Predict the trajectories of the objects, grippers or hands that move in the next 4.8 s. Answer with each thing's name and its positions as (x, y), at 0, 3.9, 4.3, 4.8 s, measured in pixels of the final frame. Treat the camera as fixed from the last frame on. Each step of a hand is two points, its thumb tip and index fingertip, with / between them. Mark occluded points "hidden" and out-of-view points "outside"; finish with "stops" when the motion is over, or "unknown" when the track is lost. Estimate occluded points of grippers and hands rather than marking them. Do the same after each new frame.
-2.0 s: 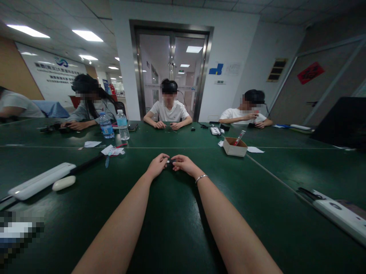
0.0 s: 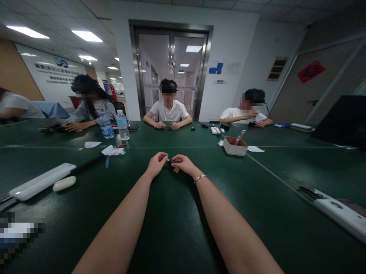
small black earbud case: (170, 162) (166, 161) (165, 157) (170, 160)

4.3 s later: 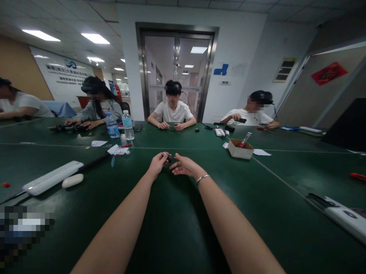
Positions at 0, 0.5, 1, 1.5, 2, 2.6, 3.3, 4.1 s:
small black earbud case: (169, 158) (175, 161) stops
left hand: (169, 154)/(169, 154) (173, 160)/(171, 157) (172, 160)/(170, 163) (169, 157)/(167, 167) (170, 160)/(170, 158) stops
right hand: (175, 156)/(172, 161) (179, 162)/(178, 156) (178, 162)/(177, 158) (176, 163)/(175, 160) stops

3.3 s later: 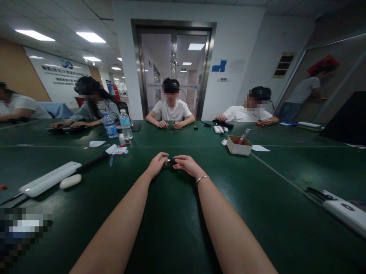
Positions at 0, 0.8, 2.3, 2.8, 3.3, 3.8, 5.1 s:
right hand: (175, 161)/(173, 158) (174, 161)/(173, 159) (174, 160)/(175, 155) stops

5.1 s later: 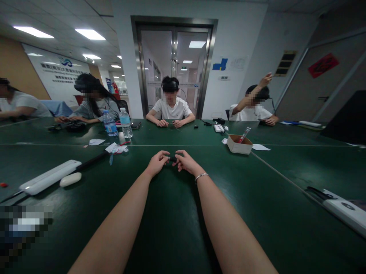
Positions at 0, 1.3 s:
right hand: (175, 156)/(177, 151) (167, 168)/(170, 162)

